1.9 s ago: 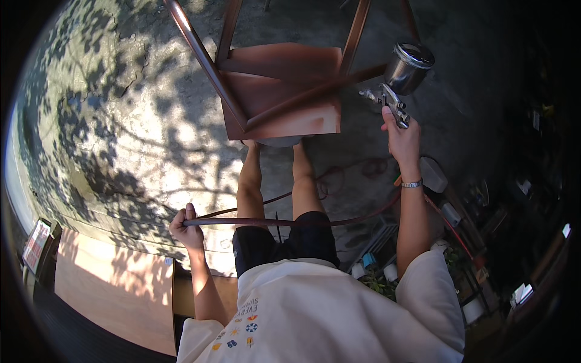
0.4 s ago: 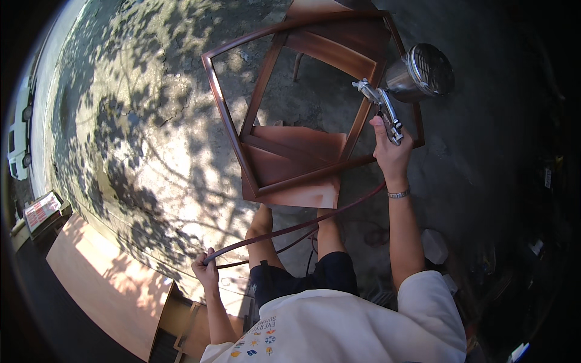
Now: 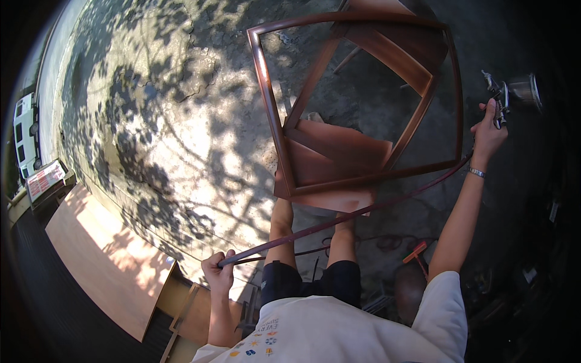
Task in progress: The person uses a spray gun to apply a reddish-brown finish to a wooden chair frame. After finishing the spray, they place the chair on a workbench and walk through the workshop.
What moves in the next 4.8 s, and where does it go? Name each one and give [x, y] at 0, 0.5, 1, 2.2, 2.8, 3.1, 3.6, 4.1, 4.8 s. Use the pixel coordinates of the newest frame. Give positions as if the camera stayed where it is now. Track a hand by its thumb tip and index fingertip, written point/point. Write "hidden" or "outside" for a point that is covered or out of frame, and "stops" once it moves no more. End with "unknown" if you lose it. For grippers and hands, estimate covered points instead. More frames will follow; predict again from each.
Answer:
metal spray gun with paint cup: [507, 93] [370, 65] [296, 78] [494, 69] [415, 59] [350, 52] [325, 30] [460, 49] [534, 170]
red air hose: [304, 233] [237, 218] [235, 236] [348, 184] [288, 211] [264, 224] [260, 225] [321, 195] [361, 226]
left hand: [231, 250]/[222, 270] [163, 247]/[169, 256] [160, 241]/[167, 255] [270, 224]/[261, 245] [192, 240]/[195, 259] [176, 250]/[182, 266] [175, 247]/[181, 264] [224, 228]/[219, 252] [287, 260]/[289, 273]
right hand: [492, 99]/[485, 103] [350, 81]/[348, 88] [285, 107]/[289, 112] [482, 68]/[474, 76] [399, 73]/[394, 82] [335, 78]/[336, 89] [315, 54]/[321, 61] [445, 56]/[442, 66] [522, 178]/[512, 173]

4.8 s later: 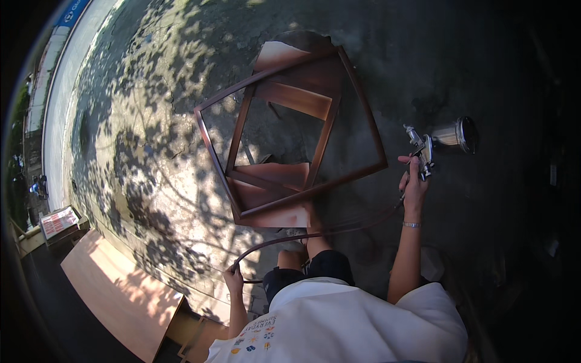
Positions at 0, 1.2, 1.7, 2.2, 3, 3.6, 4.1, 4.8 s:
metal spray gun with paint cup: [436, 142] hidden hidden hidden hidden hidden [66, 47] [88, 183]
red air hose: [295, 238] [440, 195] [461, 116] [427, 53] outside outside [198, 16] [154, 85]
left hand: [235, 263]/[238, 274] [403, 221]/[391, 226] [437, 145]/[426, 156] [439, 94]/[434, 106] [383, 3]/[388, 9] outside outside [182, 56]/[185, 55]

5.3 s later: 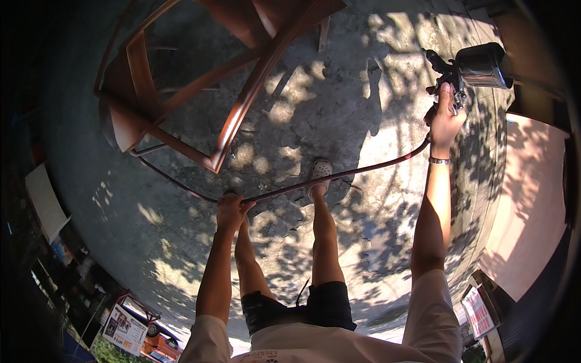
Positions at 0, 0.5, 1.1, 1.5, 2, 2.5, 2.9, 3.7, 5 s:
metal spray gun with paint cup: [461, 73] [424, 24] [366, 96] [321, 154] [281, 227] [371, 61] [396, 13] [345, 136] [380, 0]
red air hose: [304, 184] [306, 169] [282, 216] [263, 237] [245, 250] [289, 203] [300, 166] [272, 233] [303, 190]
left hand: [254, 205]/[242, 207] [254, 200]/[244, 203] [238, 236]/[228, 239] [223, 251]/[213, 253] [221, 255]/[211, 256] [242, 229]/[231, 233] [249, 206]/[237, 213] [230, 244]/[219, 247] [242, 221]/[231, 226]
right hand: [446, 86]/[436, 90] [411, 34]/[405, 39] [350, 129]/[351, 130] [311, 190]/[316, 187] [288, 250]/[288, 237] [354, 91]/[356, 95] [382, 19]/[379, 27] [331, 171]/[333, 172] [367, 22]/[374, 44]

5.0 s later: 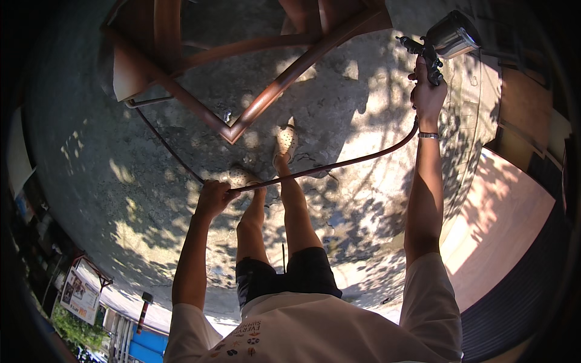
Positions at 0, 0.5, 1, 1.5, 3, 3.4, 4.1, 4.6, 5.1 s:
metal spray gun with paint cup: [436, 48] [447, 29] [330, 133] [251, 144] hidden outside outside outside hidden
red air hose: [304, 173] [308, 171] [258, 227] [236, 233] [99, 118] [77, 142] [82, 120] [101, 69] [106, 56]
left hand: [240, 194]/[226, 197] [244, 190]/[231, 192] [207, 222]/[197, 220] [188, 224]/[176, 221] [69, 155]/[63, 163] [47, 161]/[47, 169] [48, 141]/[44, 151] [56, 104]/[48, 115] [53, 101]/[46, 116]
right hand: [419, 60]/[413, 76] [430, 39]/[427, 53] [307, 181]/[316, 181] [239, 195]/[259, 190] unknown

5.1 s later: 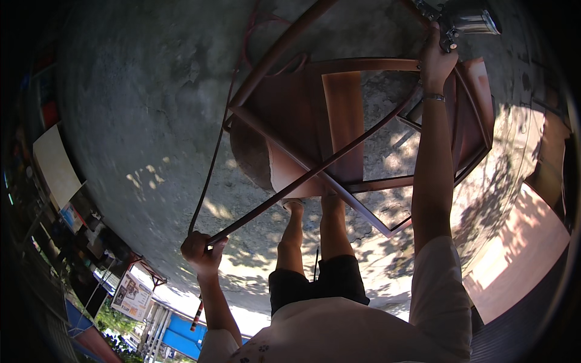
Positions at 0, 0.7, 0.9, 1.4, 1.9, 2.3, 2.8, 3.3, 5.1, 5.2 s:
metal spray gun with paint cup: [457, 21] [342, 117] [320, 139] [399, 41] [456, 15] [343, 105] [272, 250] [319, 295] [307, 240] [324, 248]
red air hose: [295, 184] [251, 252] [249, 261] [283, 220] [290, 181] [254, 234] [192, 221] [188, 215] [168, 182] [186, 186]
left hand: [229, 239]/[210, 246] [200, 264]/[184, 266] [200, 266]/[184, 267] [221, 253]/[200, 257] [226, 236]/[209, 243] [201, 237]/[188, 239] [163, 208]/[154, 204] [152, 197]/[141, 191] [125, 147]/[114, 140] [142, 155]/[127, 147]
right hand: [431, 24]/[424, 33] [327, 152]/[330, 154] [311, 180]/[315, 175] [380, 66]/[378, 78] [435, 20]/[429, 30] [332, 144]/[336, 142] [245, 266]/[253, 254] [304, 288]/[301, 277] [286, 232]/[284, 229] [306, 240]/[306, 236]

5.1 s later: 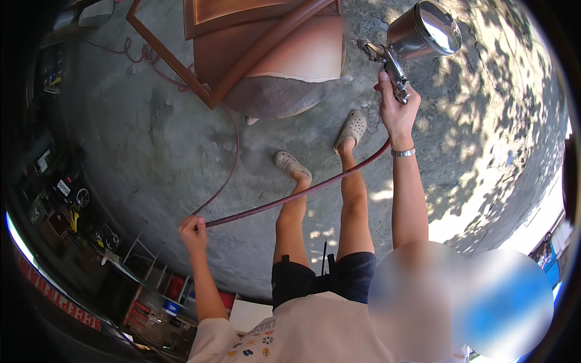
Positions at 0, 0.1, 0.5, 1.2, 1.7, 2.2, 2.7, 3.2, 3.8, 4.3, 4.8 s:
metal spray gun with paint cup: [404, 50] [429, 35] [465, 15] [467, 30] [357, 83] [288, 124] [237, 156] [433, 18] hidden hidden [325, 28]
red air hose: [277, 203] [290, 185] [324, 154] [307, 170] [252, 215] [229, 232] [226, 246] [298, 204] [363, 160] [322, 188] [239, 225]
left hand: [201, 215]/[197, 224] [209, 202]/[203, 214] [232, 187]/[218, 202] [220, 196]/[215, 211] [179, 221]/[178, 232] [169, 231]/[171, 239] [172, 233]/[174, 242] [206, 211]/[202, 222] [269, 194]/[255, 210] [217, 191]/[217, 208] [167, 195]/[171, 209]
right hand: [379, 73]/[381, 79] [406, 53]/[406, 56] [450, 24]/[444, 27] [450, 37]/[442, 41] [336, 110]/[339, 115] [275, 153]/[283, 156] [239, 190]/[249, 183] [415, 42]/[414, 54] unknown

